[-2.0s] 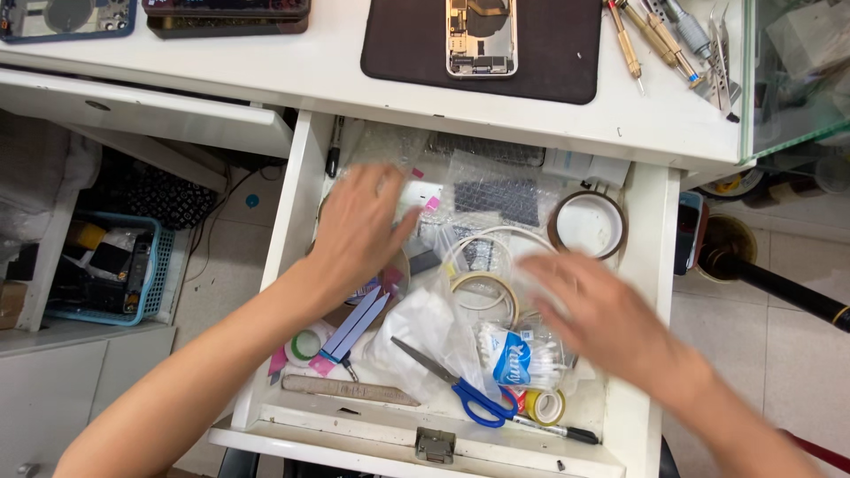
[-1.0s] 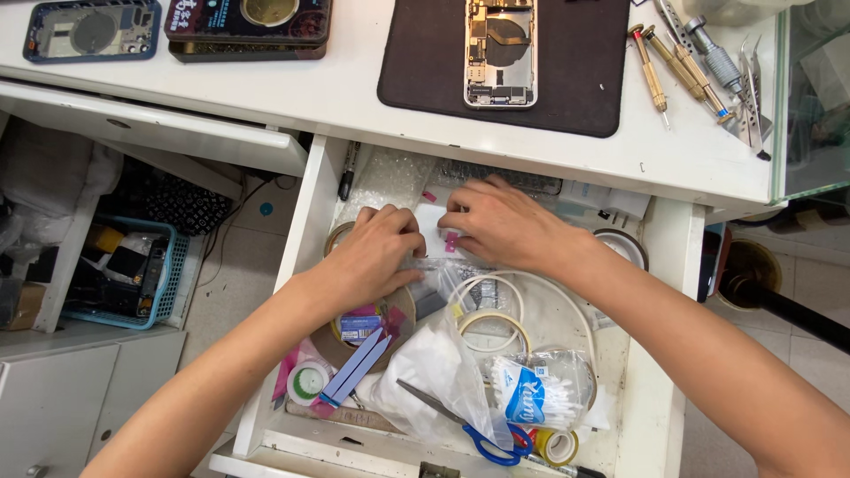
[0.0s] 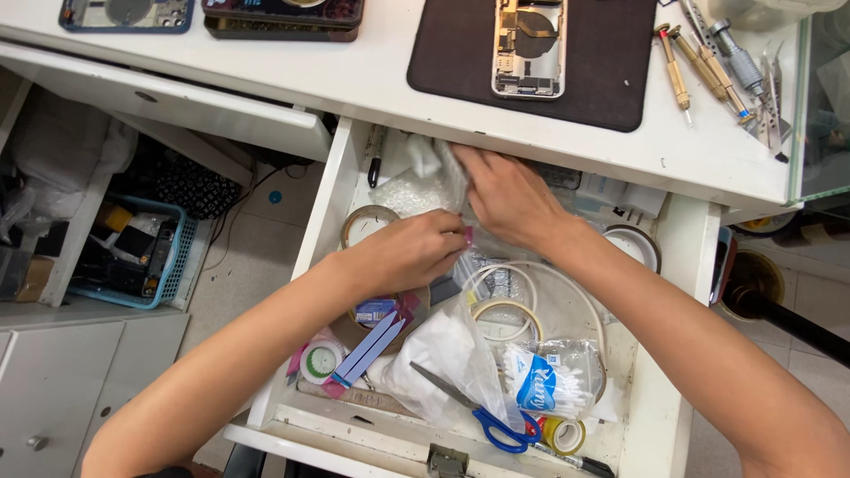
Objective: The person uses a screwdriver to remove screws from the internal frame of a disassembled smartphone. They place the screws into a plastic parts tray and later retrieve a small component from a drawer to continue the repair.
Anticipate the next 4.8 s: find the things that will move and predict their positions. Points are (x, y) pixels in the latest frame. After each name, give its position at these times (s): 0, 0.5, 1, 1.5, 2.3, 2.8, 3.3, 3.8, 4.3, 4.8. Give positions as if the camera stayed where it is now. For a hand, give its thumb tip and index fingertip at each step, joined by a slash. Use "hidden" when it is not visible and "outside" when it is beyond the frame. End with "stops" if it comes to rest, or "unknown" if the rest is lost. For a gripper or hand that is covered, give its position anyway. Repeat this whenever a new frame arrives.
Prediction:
clear bubble wrap sheet: (422, 186) (457, 179) stops
bubble wrap pouch with dark part: (574, 219) (517, 228) (517, 228) (517, 228) (574, 247) (489, 245) (544, 246) (595, 226) (564, 211) (564, 211)
plastic bag of white wipes: (442, 358) (442, 358) (442, 358) (442, 358) (442, 358) (442, 358) (442, 358) (442, 358) (442, 358) (462, 345)
blue-handled scissors: (478, 410) (478, 410) (478, 410) (478, 410) (478, 410) (478, 410) (478, 410) (478, 410) (553, 351) (525, 341)
pack of cotton swabs: (549, 380) (549, 380) (549, 380) (549, 380) (549, 380) (549, 380) (549, 380) (549, 380) (583, 323) (602, 294)
left hand: (450, 253)/(454, 243) (447, 178)/(429, 136) (388, 199)/(391, 166) (394, 166)/(396, 166) (511, 280)/(561, 181) (445, 253)/(469, 216) (499, 268)/(496, 228) (555, 263)/(587, 172) (558, 346)/(568, 301) (562, 305)/(571, 258)
right hand: (477, 188)/(459, 142) (500, 193)/(497, 138) (506, 205)/(501, 161) (550, 261)/(567, 194) (555, 238)/(568, 236) (656, 285)/(649, 259) (611, 284)/(606, 261) (599, 225)/(582, 219) (613, 329)/(607, 297) (580, 376)/(577, 344)

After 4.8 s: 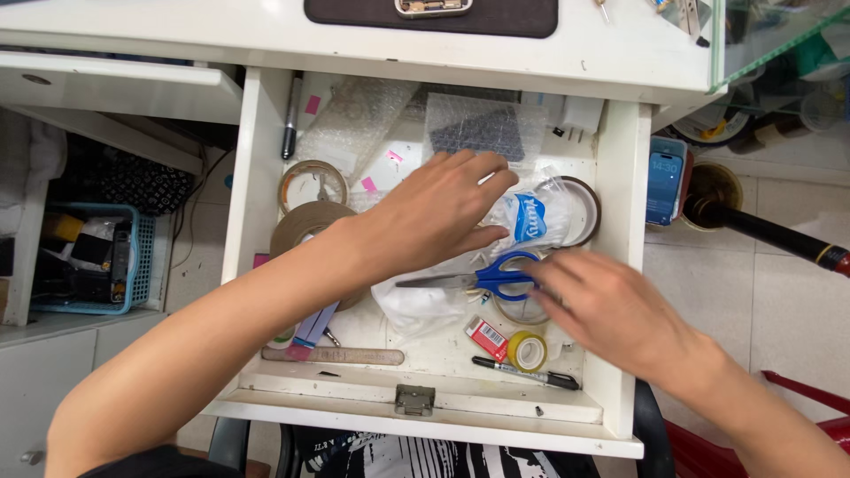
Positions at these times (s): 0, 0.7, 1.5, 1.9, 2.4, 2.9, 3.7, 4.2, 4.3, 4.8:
white desk drawer: (436, 252) (436, 252) (448, 255) (436, 178) (432, 84) (515, 115) (464, 84) stops
opened white smartphone frame: (433, 5) (433, 5) (433, 5) (433, 5) (433, 5) (433, 5) (433, 5) outside (455, 5) (494, 29)
plastic bag of white wipes: (425, 295) (438, 201) (438, 201) (438, 201) hidden hidden hidden hidden hidden hidden
blue-handled scissors: (475, 279) (506, 271) (515, 264) (515, 264) hidden hidden hidden hidden hidden hidden
tiny blue phone component: hidden hidden (532, 317) (570, 269) (583, 70) (500, 164) (583, 149) outside outside outside
left hand: (505, 235)/(507, 185) (427, 306)/(430, 293) (408, 409)/(402, 391) (403, 336)/(400, 315) (412, 188)/(412, 162) (434, 170)/(440, 157) (544, 133)/(577, 72) outside outside (443, 27)/outside
right hand: (534, 303)/(528, 272) (489, 268)/(470, 245) (541, 317)/(534, 317) (585, 254)/(575, 264) (603, 71)/(595, 51) (514, 181)/(519, 151) (608, 154)/(616, 134) outside outside outside

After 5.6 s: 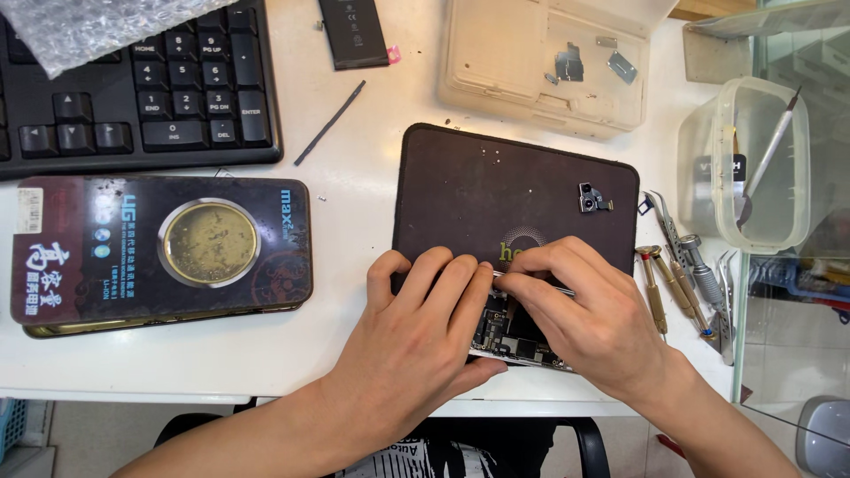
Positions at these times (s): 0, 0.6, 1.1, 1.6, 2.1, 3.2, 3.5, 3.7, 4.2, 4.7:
opened white smartphone frame: (498, 325) (495, 323) (494, 328) (494, 330) (494, 332) (503, 330) (508, 330) (510, 333) (532, 344) (532, 344)
tiny blue phone component: (497, 275) (495, 275) (495, 275) (493, 278) hidden (495, 283) (510, 289) (527, 304) (514, 360) (512, 380)
left hand: (495, 376)/(479, 270) (494, 378)/(476, 275) (491, 377)/(472, 281) (491, 378)/(474, 281) (489, 381)/(469, 286) (490, 378)/(471, 283) (490, 379)/(472, 279) (496, 379)/(485, 283) (501, 384)/(500, 367) (500, 397)/(492, 385)
right hand: (517, 297)/(510, 275) (508, 297)/(511, 273) (534, 317)/(507, 279) (509, 308)/(504, 284) (510, 318)/(500, 289) (513, 304)/(511, 283) (521, 303)/(522, 288) (537, 310)/(535, 306) (529, 367)/(535, 356) (523, 389)/(530, 378)

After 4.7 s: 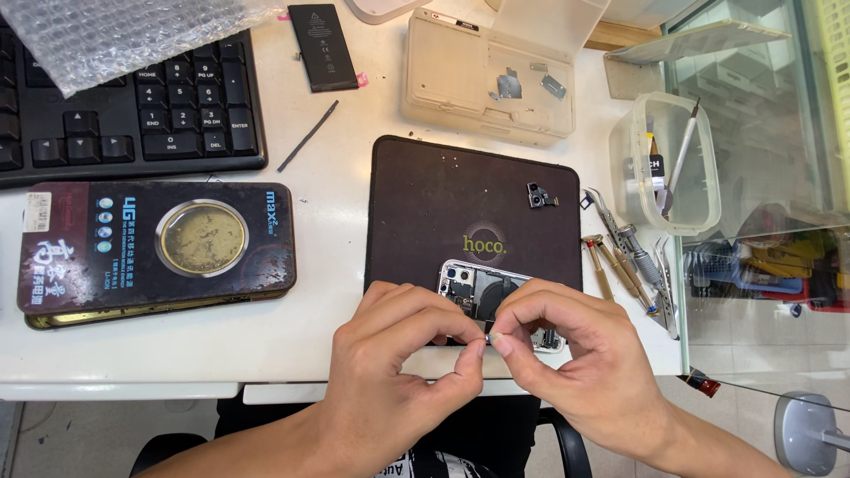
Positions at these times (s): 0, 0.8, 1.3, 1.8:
left hand: (478, 352)/(471, 340) (468, 344)/(464, 338) (466, 352)/(462, 343) (461, 355)/(455, 345)
right hand: (499, 349)/(503, 338) (489, 344)/(490, 347) (488, 344)/(488, 359) (489, 352)/(489, 358)

